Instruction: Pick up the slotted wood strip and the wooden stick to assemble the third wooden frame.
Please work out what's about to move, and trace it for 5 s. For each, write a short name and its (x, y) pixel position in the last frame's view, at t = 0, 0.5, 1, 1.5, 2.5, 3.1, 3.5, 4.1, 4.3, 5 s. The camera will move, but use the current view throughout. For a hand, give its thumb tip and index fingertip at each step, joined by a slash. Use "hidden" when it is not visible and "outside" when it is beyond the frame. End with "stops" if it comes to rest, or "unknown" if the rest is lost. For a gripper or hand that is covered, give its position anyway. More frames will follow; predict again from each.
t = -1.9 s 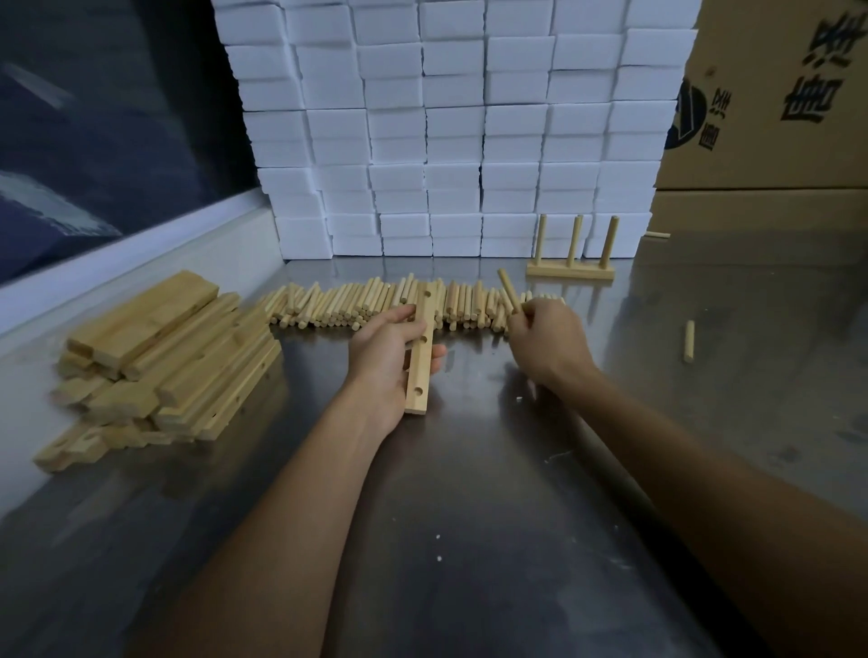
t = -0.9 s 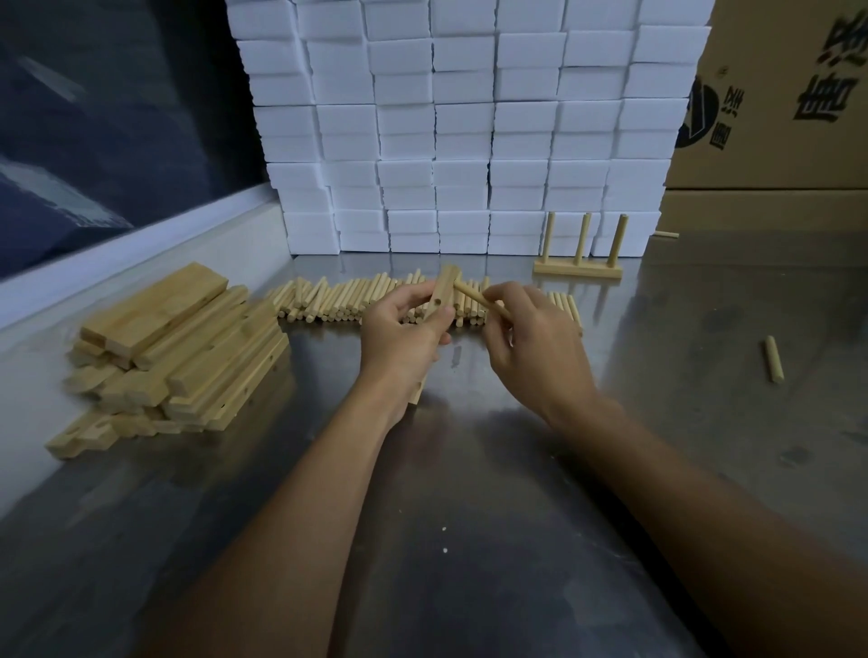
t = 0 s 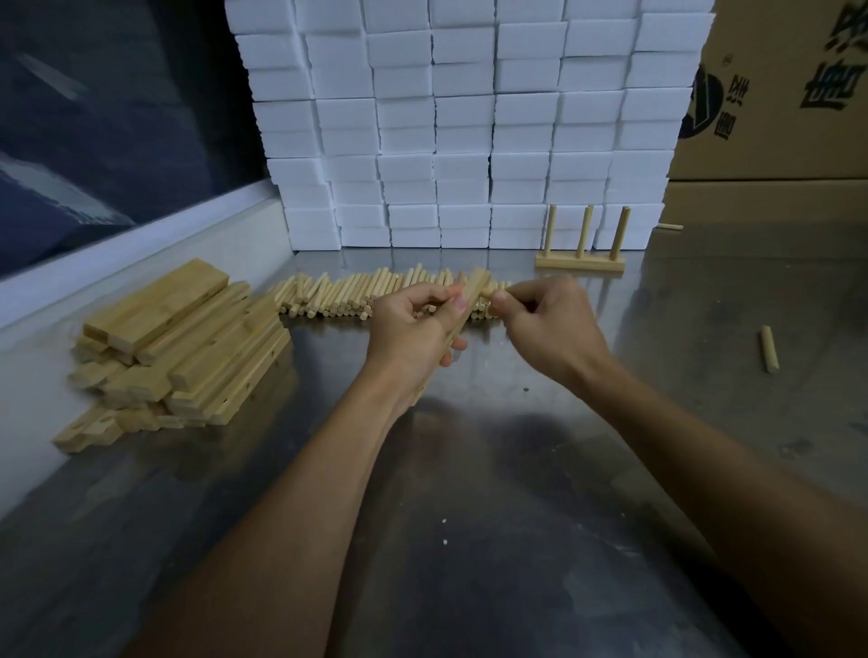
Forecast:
wood strip with holes: (452, 326) (462, 320) (426, 325) (423, 326) (429, 319) (440, 318) (444, 314) (427, 330) (427, 332) (413, 328)
wooden dowel: (496, 292) (501, 304) (467, 258) (460, 258) (476, 254) (497, 264) (496, 262) (445, 257) (448, 258) (420, 252)
wooden dowel: hidden hidden hidden hidden (449, 316) (451, 315) (456, 307) (456, 292) (459, 293) (434, 283)
wooden dowel: hidden hidden hidden hidden hidden hidden hidden hidden (538, 309) (503, 279)
left hand: (460, 299)/(462, 292) (469, 301)/(474, 290) (422, 303)/(424, 285) (418, 305)/(421, 293) (426, 298)/(428, 283) (443, 294)/(443, 278) (442, 296)/(448, 280) (421, 312)/(432, 303) (422, 312)/(433, 304) (405, 303)/(417, 302)
right hand: (497, 288)/(498, 324) (505, 298)/(495, 325) (562, 264)/(533, 295) (505, 311)/(512, 306) (445, 313)/(445, 308) (449, 308)/(459, 319) (453, 301)/(463, 323) (534, 254)/(529, 274) (517, 315)/(541, 309) (531, 278)/(523, 311)

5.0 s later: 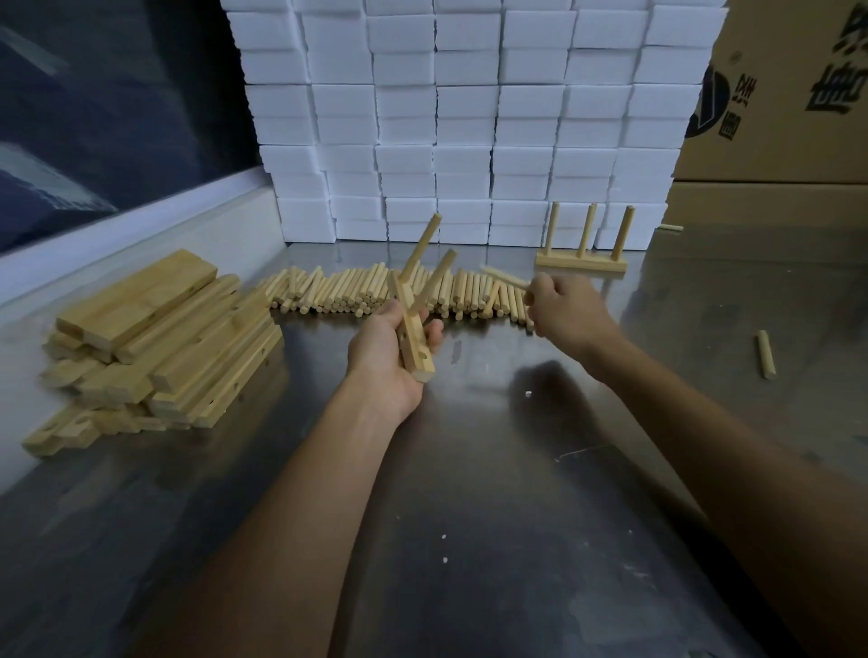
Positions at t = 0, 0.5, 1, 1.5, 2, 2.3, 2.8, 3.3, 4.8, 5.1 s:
wood strip with holes: (411, 327) (392, 324) (396, 325) (420, 330) (420, 329) (423, 327) (419, 325) (456, 305) (567, 264) (569, 274)
wooden dowel: (420, 248) (393, 245) (401, 249) (437, 253) (438, 252) (444, 250) (426, 244) (423, 244) (552, 224) (551, 235)
wooden dowel: (434, 281) (410, 276) (417, 280) (449, 290) (446, 294) (441, 305) (450, 279) (473, 257) (597, 230) (587, 229)
wooden dowel: (506, 278) (428, 334) (439, 339) (429, 354) (429, 350) (441, 346) (477, 319) (530, 270) (625, 231) (624, 230)
left hand: (404, 302)/(416, 300) (379, 298)/(396, 294) (388, 301)/(406, 301) (409, 307)/(422, 294) (411, 310)/(425, 299) (413, 304)/(421, 289) (410, 300)/(426, 293) (424, 299)/(429, 287) (450, 333)/(457, 329) (469, 336)/(467, 337)
right hand: (536, 278)/(526, 312) (457, 326)/(435, 330) (442, 337)/(443, 335) (451, 343)/(441, 348) (447, 343)/(459, 343) (435, 344)/(439, 349) (440, 357)/(457, 358) (517, 318)/(513, 321) (594, 275)/(576, 266) (589, 273)/(574, 266)

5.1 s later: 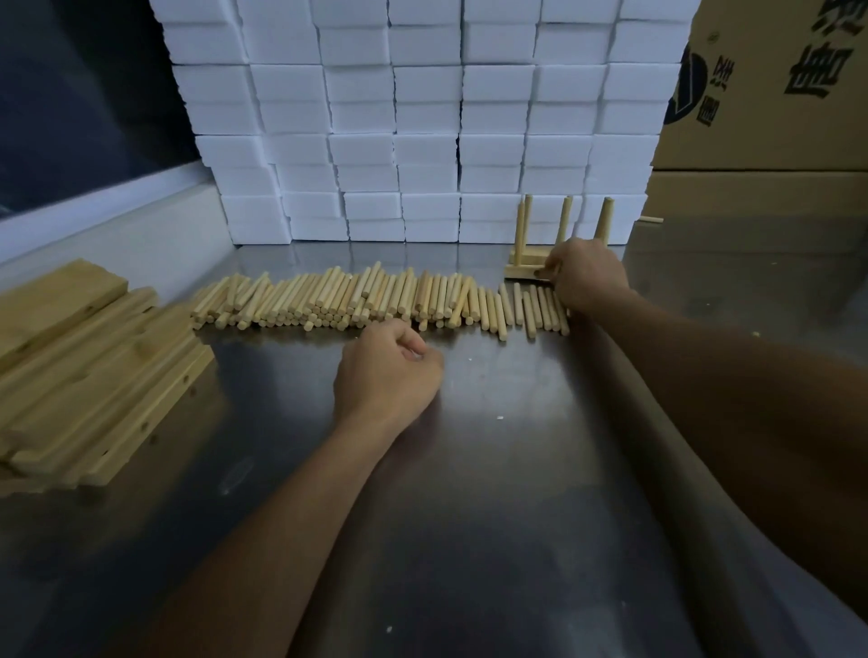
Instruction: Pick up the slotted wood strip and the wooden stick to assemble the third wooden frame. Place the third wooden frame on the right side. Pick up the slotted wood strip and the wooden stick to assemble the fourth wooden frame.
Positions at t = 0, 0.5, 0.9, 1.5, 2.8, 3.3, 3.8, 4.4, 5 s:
wood strip with holes: (545, 273) (541, 255) (546, 250) (549, 250) (560, 256) stops
wood strip with holes: (106, 377) (106, 377) (106, 377) (106, 377) (101, 377) (96, 387) (119, 409) (333, 350) (350, 370)
left hand: (432, 351)/(429, 353) (434, 339)/(422, 345) (435, 337)/(423, 342) (425, 336)/(424, 346) (249, 350)/(218, 322) (189, 356)/(175, 326) (205, 338)/(182, 286) (330, 291)/(315, 266) (343, 304)/(363, 321)
right hand: (566, 271)/(550, 264) (561, 269)/(552, 262) (557, 264)/(552, 263) (553, 247)/(553, 255) (520, 320)/(508, 317) (522, 324)/(508, 318) (521, 323)/(507, 318) (511, 320)/(502, 315) (433, 316)/(471, 334)

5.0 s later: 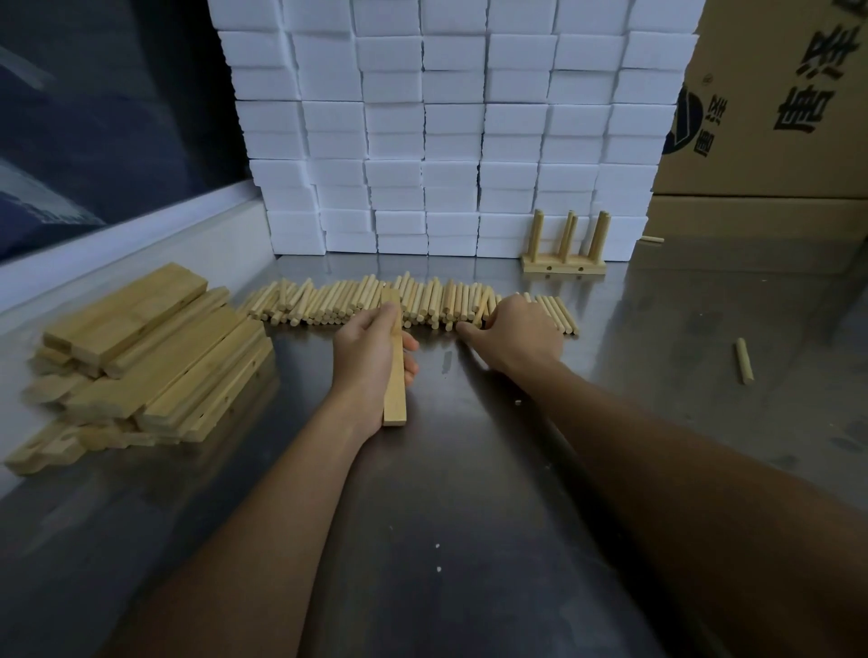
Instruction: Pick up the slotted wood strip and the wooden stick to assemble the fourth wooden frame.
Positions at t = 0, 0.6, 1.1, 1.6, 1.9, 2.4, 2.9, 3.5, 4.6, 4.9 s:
wood strip with holes: (393, 358) (401, 356) (398, 350) (424, 358) (414, 357) (426, 361) (441, 362) (452, 363) (455, 354) (450, 372)
wooden dowel: hidden (508, 294) (455, 322) (482, 312) (508, 312) (497, 312) (487, 310) (491, 309) (498, 309) (485, 323)
left hand: (389, 304)/(404, 318) (400, 314)/(412, 318) (429, 289)/(425, 302) (433, 288)/(473, 313) (407, 287)/(432, 317) (436, 305)/(456, 307) (460, 304)/(476, 304) (472, 303)/(483, 293) (476, 307)/(481, 271) (470, 317)/(468, 293)
right hand: (459, 317)/(491, 334) (521, 306)/(515, 325) (489, 335)/(490, 345) (481, 321)/(471, 306) (499, 313)/(494, 300) (490, 312)/(490, 301) (488, 314)/(484, 304) (500, 309)/(501, 314) (498, 314)/(502, 344) (486, 315)/(487, 321)

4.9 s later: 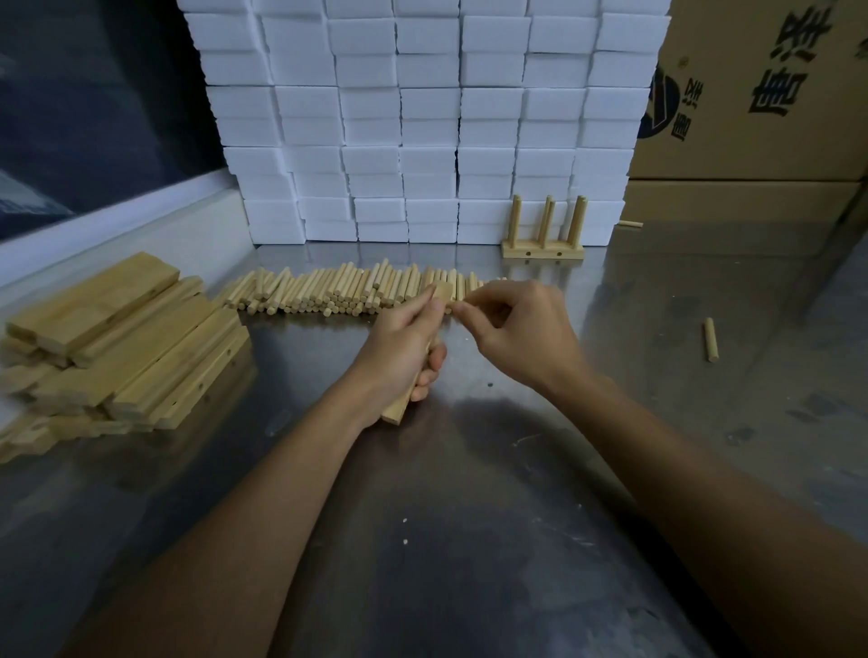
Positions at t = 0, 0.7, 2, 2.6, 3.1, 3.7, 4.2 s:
wood strip with holes: (419, 354) (391, 345) (392, 339) (394, 341) (397, 335) (411, 336) (415, 347)
wooden dowel: (456, 307) (434, 280) (433, 266) (444, 277) (452, 274) (469, 278) (466, 291)
wooden dowel: hidden hidden (460, 291) (423, 333) (420, 329) (429, 330) hidden
left hand: (441, 301)/(441, 278) (388, 295)/(405, 297) (385, 286)/(410, 307) (390, 289)/(411, 297) (396, 277)/(422, 303) (407, 279)/(419, 284) (405, 294)/(427, 326)
right hand: (456, 298)/(458, 304) (457, 280)/(480, 289) (466, 293)/(452, 278) (420, 330)/(419, 332) (432, 330)/(425, 333) (432, 330)/(422, 333) (427, 321)/(445, 352)

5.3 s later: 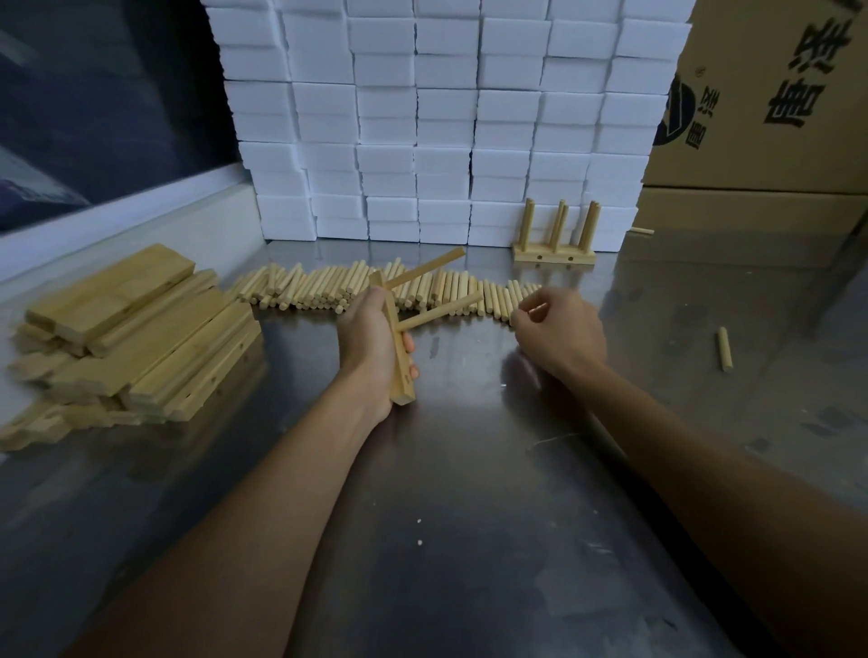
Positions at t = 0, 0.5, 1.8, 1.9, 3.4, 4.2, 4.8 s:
wood strip with holes: (393, 339) (396, 340) (393, 336) (392, 335) (398, 319) (409, 315) (422, 320)
wooden dowel: (425, 267) (428, 269) (424, 265) (422, 264) (419, 238) (452, 246) (474, 267)
wooden dowel: (439, 311) (443, 312) (438, 308) (438, 306) (428, 274) (457, 290) (474, 313)
wooden dowel: hidden hidden (496, 284) (502, 288) (515, 301) (453, 359) (438, 365)
left hand: (378, 292)/(402, 304) (379, 290)/(400, 298) (376, 289)/(402, 298) (376, 287)/(400, 296) (395, 291)/(423, 301) (407, 284)/(435, 299) (420, 290)/(439, 302)
right hand: (517, 309)/(517, 310) (468, 309)/(495, 311) (511, 294)/(496, 310) (510, 306)/(493, 308) (513, 301)/(507, 293) (428, 361)/(428, 353) (437, 366)/(443, 357)

